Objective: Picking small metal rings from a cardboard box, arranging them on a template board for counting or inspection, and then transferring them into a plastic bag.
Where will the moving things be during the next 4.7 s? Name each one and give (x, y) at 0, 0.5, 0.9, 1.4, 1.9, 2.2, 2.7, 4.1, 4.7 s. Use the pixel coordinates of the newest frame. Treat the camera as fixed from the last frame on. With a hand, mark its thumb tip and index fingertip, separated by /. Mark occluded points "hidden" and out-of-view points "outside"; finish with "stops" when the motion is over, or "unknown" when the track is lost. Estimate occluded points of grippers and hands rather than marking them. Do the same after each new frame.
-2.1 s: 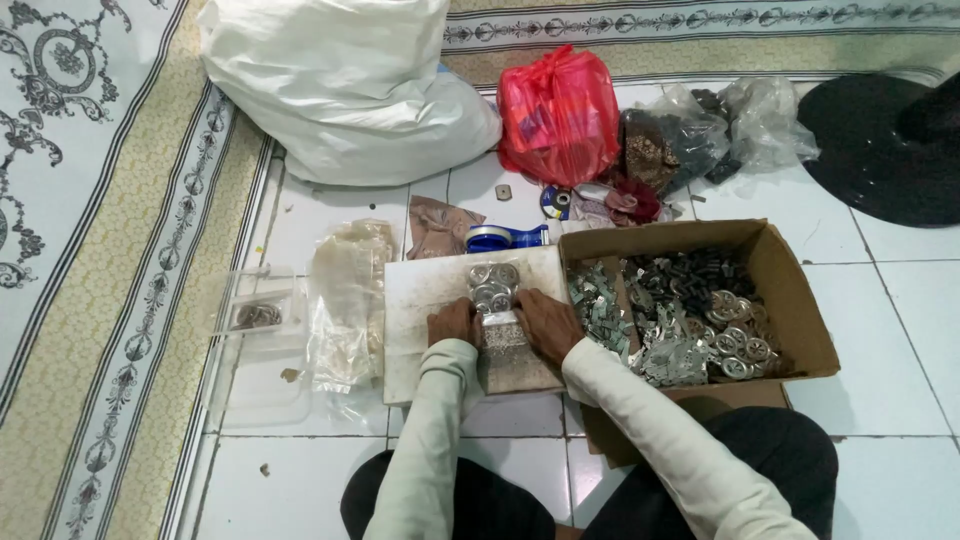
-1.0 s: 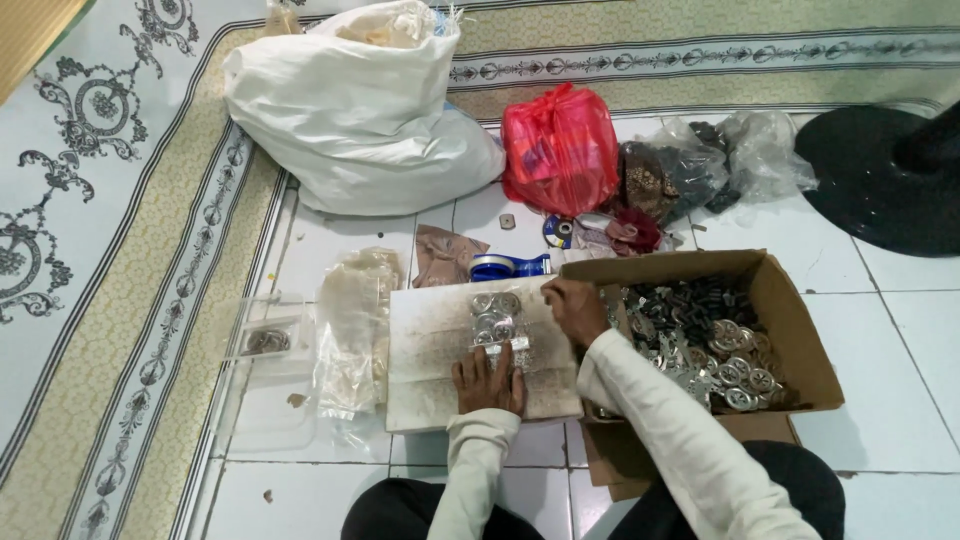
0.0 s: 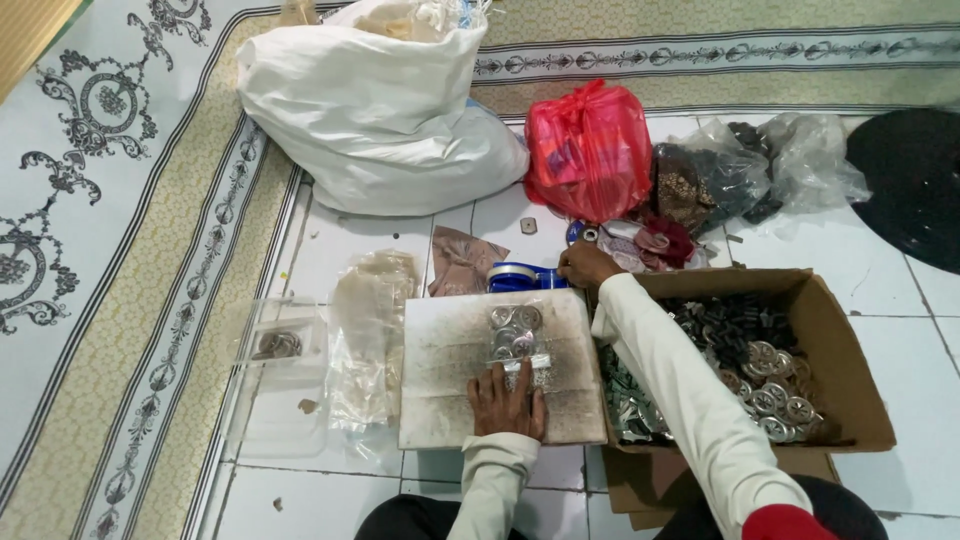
left hand: (537, 391)/(525, 360) (536, 391)/(525, 360) (537, 392)/(524, 359) (538, 393)/(526, 361) (539, 392)/(526, 361) (539, 393)/(526, 361) (538, 395)/(526, 363) (547, 390)/(531, 371) (545, 390)/(531, 380)
right hand: (558, 272)/(560, 273) (551, 266)/(559, 270) (555, 268)/(568, 271) (573, 275)/(589, 270) (574, 280)/(591, 261) (572, 268)/(588, 257) (582, 283)/(586, 261) (522, 343)/(483, 317) (521, 345)/(481, 312)

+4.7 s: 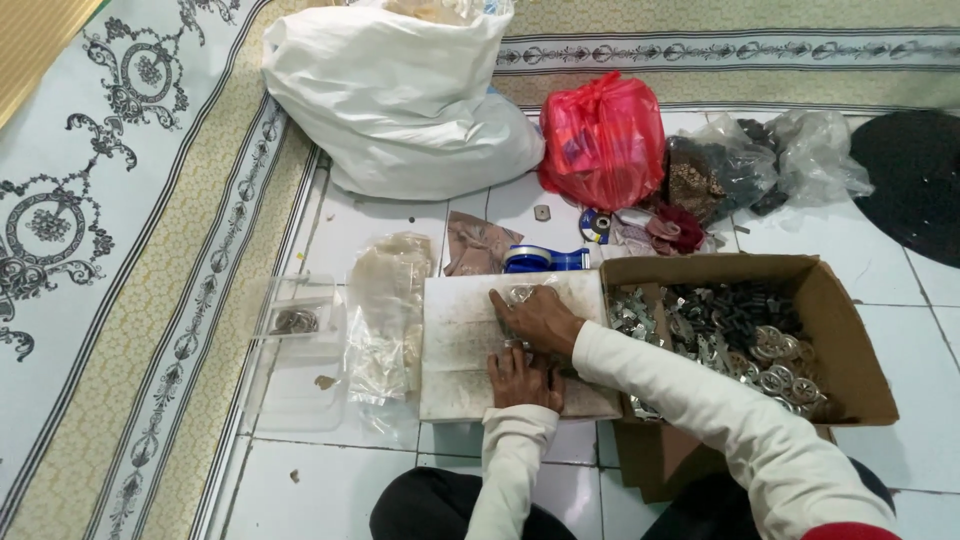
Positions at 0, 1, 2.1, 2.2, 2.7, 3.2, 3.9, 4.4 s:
clear plastic packet of metal rings: (522, 310) (522, 310) (533, 311) (535, 311) (536, 313) (546, 327) (544, 343) (493, 323)
left hand: (556, 368)/(541, 359) (555, 367)/(544, 340) (529, 341)/(526, 334) (531, 342)/(527, 335) (533, 341)/(535, 337) (518, 313)/(508, 291) (512, 332)/(508, 338) (465, 340)/(464, 341)
right hand: (531, 326)/(492, 293) (541, 271)/(544, 255) (551, 347)/(548, 351) (549, 345)/(547, 345) (544, 345)/(538, 356) (552, 350)/(557, 357) (567, 349)/(570, 348) (517, 302)/(518, 295)

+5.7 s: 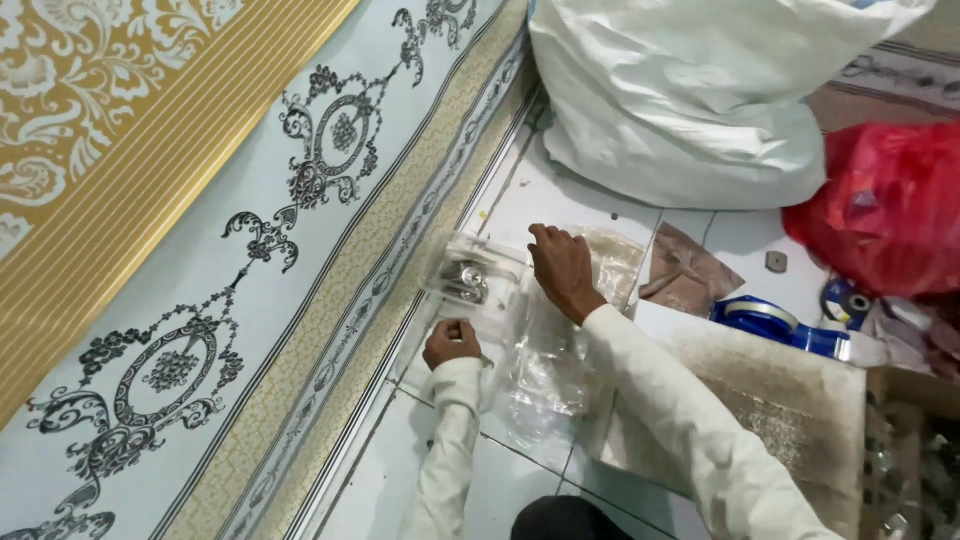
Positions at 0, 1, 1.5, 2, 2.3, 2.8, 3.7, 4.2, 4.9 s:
round silver metal ring: hidden hidden hidden hidden hidden outside (622, 319) (618, 315) (616, 314)
round silver metal ring: hidden hidden hidden hidden hidden outside (692, 350) (656, 327) (658, 330)
left hand: (466, 323)/(462, 322) (775, 497)/(790, 497) outside outside outside outside (610, 309)/(603, 304) (609, 307)/(597, 299) (597, 307)/(591, 299)
right hand: (532, 247)/(533, 232) outside/(895, 539) outside outside outside outside (701, 346)/(704, 336) (667, 325)/(662, 312) (695, 330)/(704, 320)

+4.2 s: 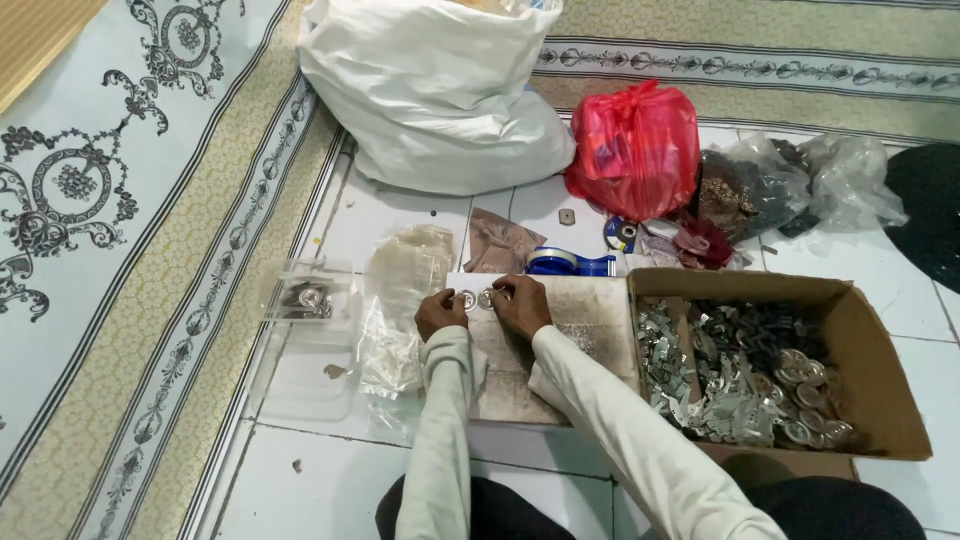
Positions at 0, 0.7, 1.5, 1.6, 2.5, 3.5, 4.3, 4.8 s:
round silver metal ring: hidden hidden hidden hidden hidden (750, 371) (536, 296) (544, 302)
round silver metal ring: hidden hidden hidden hidden hidden (804, 359) (568, 299) (567, 303)
left hand: (462, 296)/(452, 293) (452, 299)/(445, 294) (772, 407)/(774, 402) (784, 418)/(785, 409) (782, 395)/(773, 392) (750, 367)/(744, 354) (532, 293)/(527, 287) (537, 318)/(534, 323)
right hand: (496, 294)/(492, 285) (515, 291)/(521, 280) (821, 425)/(820, 411) (818, 417)/(815, 416) (819, 404)/(819, 408) (811, 366)/(807, 357) (572, 296)/(571, 285) (591, 296)/(587, 285)

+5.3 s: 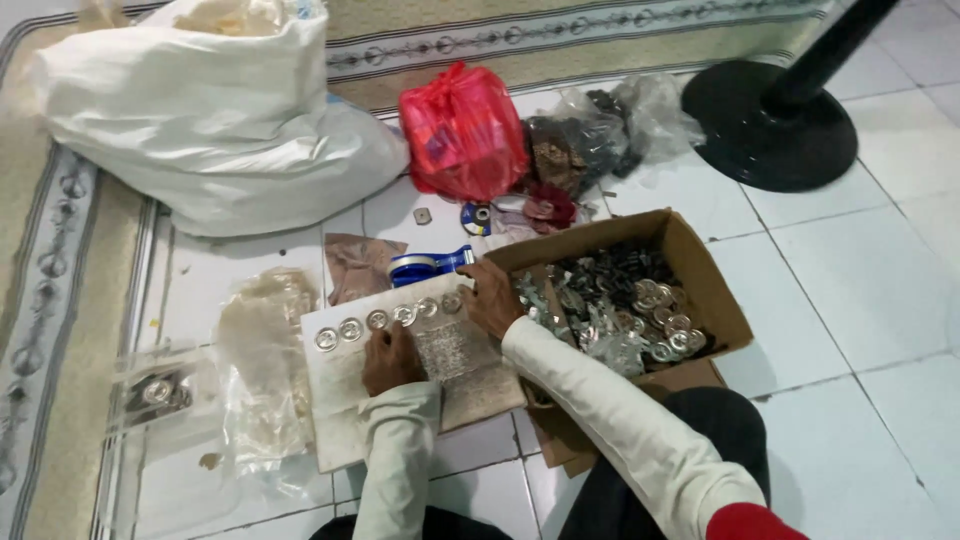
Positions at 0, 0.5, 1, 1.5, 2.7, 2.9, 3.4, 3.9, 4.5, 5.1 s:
round silver metal ring: hidden hidden hidden hidden (526, 342) (409, 369) (336, 361) (335, 362) (328, 367) (328, 367)
round silver metal ring: hidden hidden hidden hidden (575, 337) (471, 356) (361, 350) (351, 357) stops
left hand: (400, 333)/(402, 343) (594, 334)/(596, 329) (661, 343)/(662, 347) (668, 356)/(664, 338) (519, 344)/(513, 334) (403, 367)/(396, 366) (333, 356)/(329, 353) (333, 356)/(326, 356) (332, 363)/(323, 362) (325, 363)/(317, 361)
right hand: (462, 287)/(458, 270) (675, 329)/(684, 302) (682, 316)/(675, 302) (683, 314)/(675, 321) (562, 317)/(564, 323) (457, 340)/(465, 335) (367, 348)/(373, 349) (378, 341)/(383, 331) (381, 339)/(376, 328) (413, 337)/(406, 320)

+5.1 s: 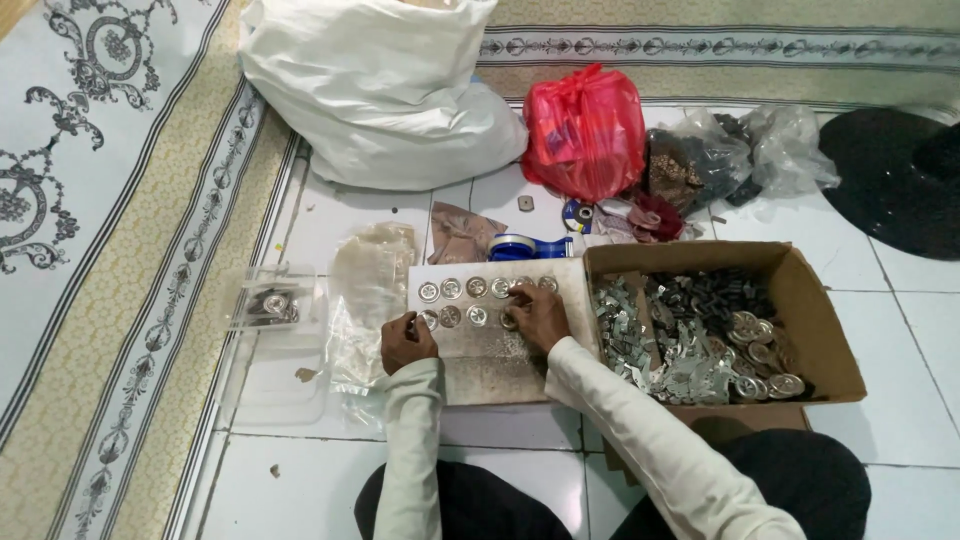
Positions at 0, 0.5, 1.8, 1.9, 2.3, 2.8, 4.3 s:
round silver metal ring: hidden hidden hidden hidden (669, 333) (525, 315) (524, 313)
round silver metal ring: hidden hidden hidden (775, 355) (735, 320) (566, 316) (548, 312)
left hand: (421, 316)/(414, 313) (434, 315)/(429, 309) (743, 374)/(751, 366) (725, 369)/(738, 358) (672, 329)/(669, 323) (516, 317)/(513, 311) (550, 326)/(546, 317)
right hand: (508, 312)/(506, 294) (541, 293)/(541, 277) (767, 370)/(773, 354) (780, 350)/(784, 344) (743, 317)/(742, 307) (573, 315)/(570, 303) (612, 309)/(612, 288)

